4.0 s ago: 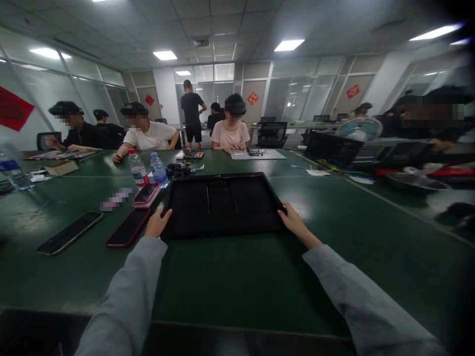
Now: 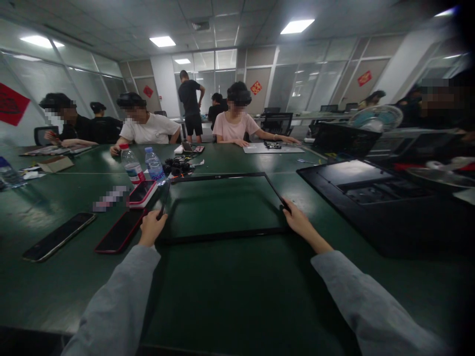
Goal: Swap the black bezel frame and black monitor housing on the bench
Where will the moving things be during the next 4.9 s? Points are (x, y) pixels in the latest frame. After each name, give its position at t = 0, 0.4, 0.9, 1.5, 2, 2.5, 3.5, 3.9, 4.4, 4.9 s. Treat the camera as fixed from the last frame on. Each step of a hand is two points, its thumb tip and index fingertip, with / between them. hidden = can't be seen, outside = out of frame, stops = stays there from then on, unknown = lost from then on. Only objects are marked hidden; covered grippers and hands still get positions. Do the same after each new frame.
black bezel frame: (222, 205) (224, 209) (223, 209) (225, 205) (226, 197) (224, 188) (229, 189) (227, 186) (224, 199) (224, 207)
left hand: (166, 214)/(165, 211) (168, 216)/(167, 211) (169, 216)/(166, 209) (170, 217)/(167, 211) (170, 213)/(167, 207) (158, 201)/(156, 215) (168, 205)/(166, 217) (166, 203)/(165, 212) (165, 213)/(165, 209) (167, 217)/(165, 213)
right hand: (283, 209)/(281, 199) (285, 210)/(281, 201) (285, 211)/(281, 200) (287, 210)/(285, 199) (291, 204)/(288, 193) (297, 198)/(306, 185) (292, 197)/(288, 204) (286, 198)/(289, 204) (285, 208)/(284, 204) (284, 211)/(284, 207)

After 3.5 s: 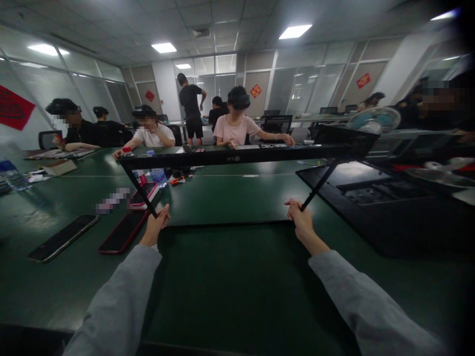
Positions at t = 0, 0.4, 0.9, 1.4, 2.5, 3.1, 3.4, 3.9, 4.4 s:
black bezel frame: (229, 191) (227, 188) (224, 200) (224, 208) stops
left hand: (170, 206)/(168, 218) (167, 205)/(166, 213) (166, 215)/(166, 211) (168, 218)/(166, 215) (165, 213)/(167, 210) (170, 217)/(168, 210) (167, 219)/(169, 213) stops
right hand: (291, 198)/(287, 205) (285, 199)/(288, 205) (284, 208)/(284, 205) stops

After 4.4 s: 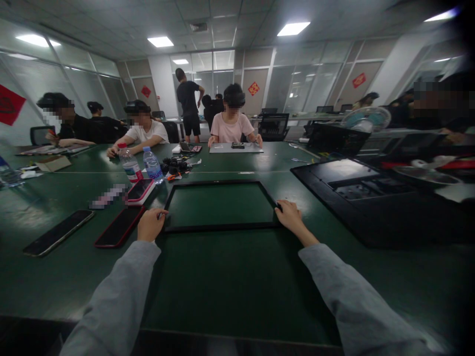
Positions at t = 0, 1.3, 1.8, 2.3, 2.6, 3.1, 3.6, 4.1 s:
black bezel frame: (220, 204) (220, 203) (225, 187) (217, 167) (223, 168) (223, 185) (220, 191) (220, 195)
black monitor housing: (374, 192) (374, 192) (312, 193) (262, 195) (236, 195) (218, 194) stops
left hand: (163, 215)/(167, 213) (184, 229)/(178, 225) (182, 220)/(178, 217) (175, 210)/(172, 209) (175, 211)/(170, 209) (183, 220)/(176, 215) (185, 231)/(178, 226) (186, 232)/(179, 227)

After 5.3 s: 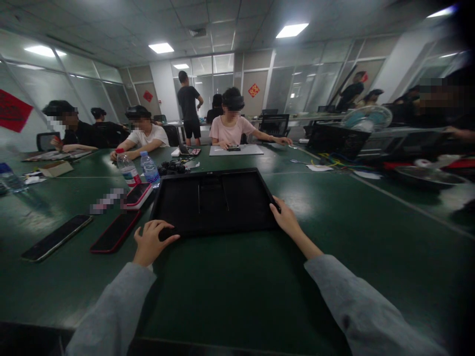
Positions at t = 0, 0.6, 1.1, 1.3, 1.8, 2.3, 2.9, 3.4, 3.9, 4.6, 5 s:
left hand: (175, 233)/(171, 227) (158, 214)/(155, 208) unknown
right hand: (271, 205)/(271, 196) (274, 204)/(272, 196) (273, 202)/(272, 196) (273, 202)/(272, 196) (273, 202)/(272, 196) (273, 202)/(272, 196) (273, 202)/(273, 196) (274, 203)/(273, 196) (266, 203)/(269, 192) (228, 214)/(223, 208) (228, 215)/(223, 208)

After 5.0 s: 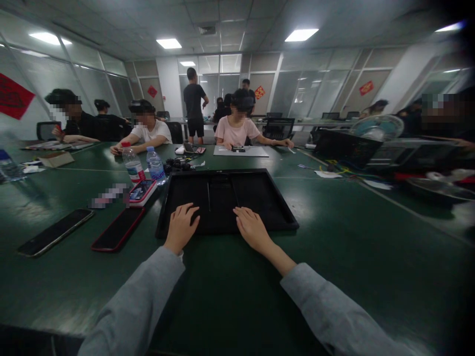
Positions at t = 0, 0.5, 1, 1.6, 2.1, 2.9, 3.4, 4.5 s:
left hand: (198, 216)/(199, 208) (198, 218)/(201, 213) (198, 218)/(201, 213) (197, 217)/(200, 213) (197, 218)/(200, 213) (166, 206)/(163, 202) stops
right hand: (238, 218)/(231, 210) (238, 218)/(232, 210) (238, 218)/(232, 211) (238, 218)/(232, 210) (238, 218)/(232, 210) (281, 207)/(281, 198) (284, 208)/(285, 202) (284, 208)/(285, 202)

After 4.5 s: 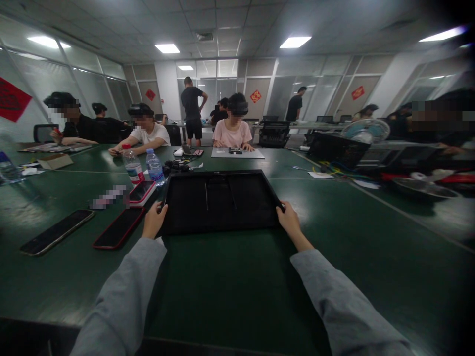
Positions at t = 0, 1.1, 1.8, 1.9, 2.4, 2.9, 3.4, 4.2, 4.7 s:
right hand: (278, 207)/(279, 201) (279, 207)/(279, 201) (278, 207)/(280, 201) (279, 208)/(279, 201) (279, 208)/(280, 201) (278, 208)/(280, 201) (281, 204)/(279, 201) (281, 204)/(279, 201) (260, 206)/(263, 194)

